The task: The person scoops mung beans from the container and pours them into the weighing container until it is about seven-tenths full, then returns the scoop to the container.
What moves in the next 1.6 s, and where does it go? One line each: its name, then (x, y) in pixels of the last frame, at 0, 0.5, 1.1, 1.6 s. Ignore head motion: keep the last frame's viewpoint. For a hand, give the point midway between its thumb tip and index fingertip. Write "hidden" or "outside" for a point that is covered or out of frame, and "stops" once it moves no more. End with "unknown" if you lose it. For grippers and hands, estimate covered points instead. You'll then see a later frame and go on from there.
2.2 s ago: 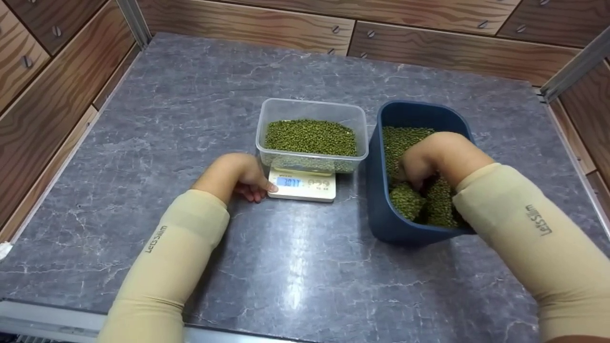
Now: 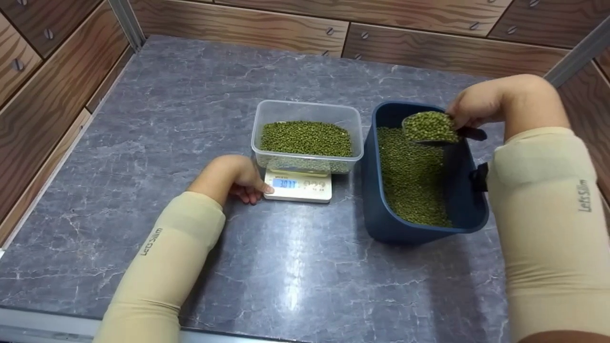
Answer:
black scoop: (438, 129) (436, 126) (434, 123) (428, 120)

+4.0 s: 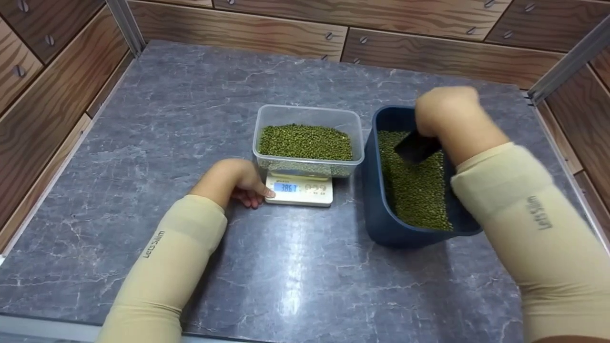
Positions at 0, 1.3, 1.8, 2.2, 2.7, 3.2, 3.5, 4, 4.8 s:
black scoop: (418, 146) hidden hidden hidden (410, 180) (423, 164) (426, 160) (437, 143) (429, 134)

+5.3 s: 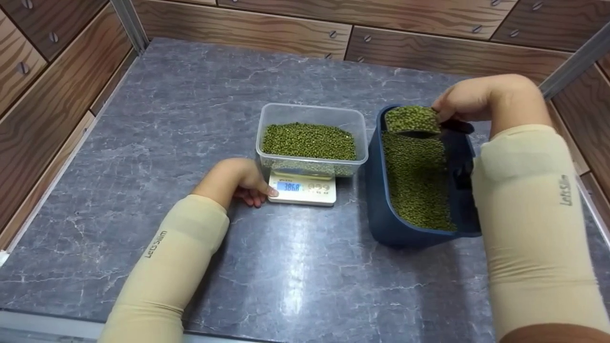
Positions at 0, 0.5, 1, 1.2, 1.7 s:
black scoop: (421, 122) (385, 113) (368, 109) (364, 108) hidden
right hand: (447, 125) (410, 117) (398, 112) (393, 108) unknown

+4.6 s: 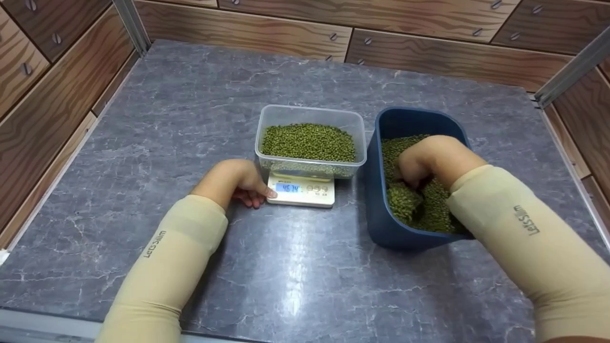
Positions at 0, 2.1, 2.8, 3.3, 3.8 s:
black scoop: (406, 198) hidden (441, 133) (433, 126) hidden

